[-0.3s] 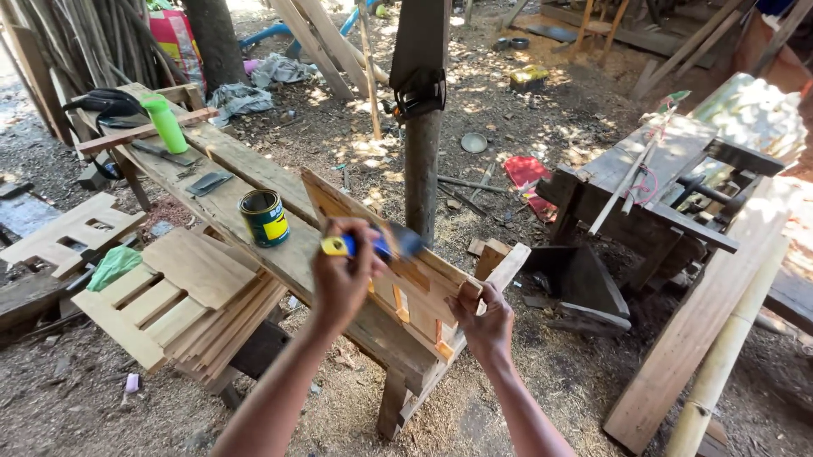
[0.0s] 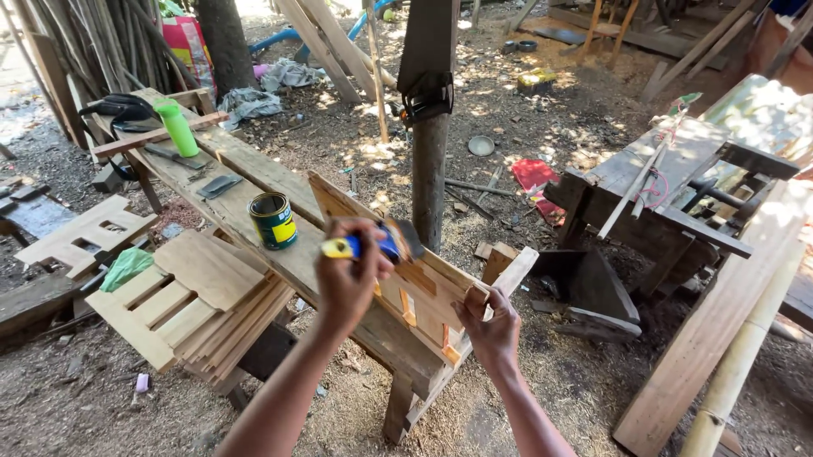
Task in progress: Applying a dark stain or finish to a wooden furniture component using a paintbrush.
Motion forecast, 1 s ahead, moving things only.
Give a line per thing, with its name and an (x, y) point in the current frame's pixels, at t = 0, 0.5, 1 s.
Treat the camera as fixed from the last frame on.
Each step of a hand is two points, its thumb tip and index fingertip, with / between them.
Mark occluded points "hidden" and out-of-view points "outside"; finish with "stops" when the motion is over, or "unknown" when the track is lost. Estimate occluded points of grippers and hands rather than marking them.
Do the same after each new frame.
paintbrush with blue and yellow handle: (373, 244) (385, 242) (356, 229)
partly stained slotted wooden panel: (408, 275) (406, 274) (414, 259)
left hand: (366, 232)/(362, 227) (372, 225)/(369, 220) (349, 239)/(346, 227)
right hand: (457, 306)/(468, 299) (456, 305)/(467, 297) (497, 278)/(499, 268)

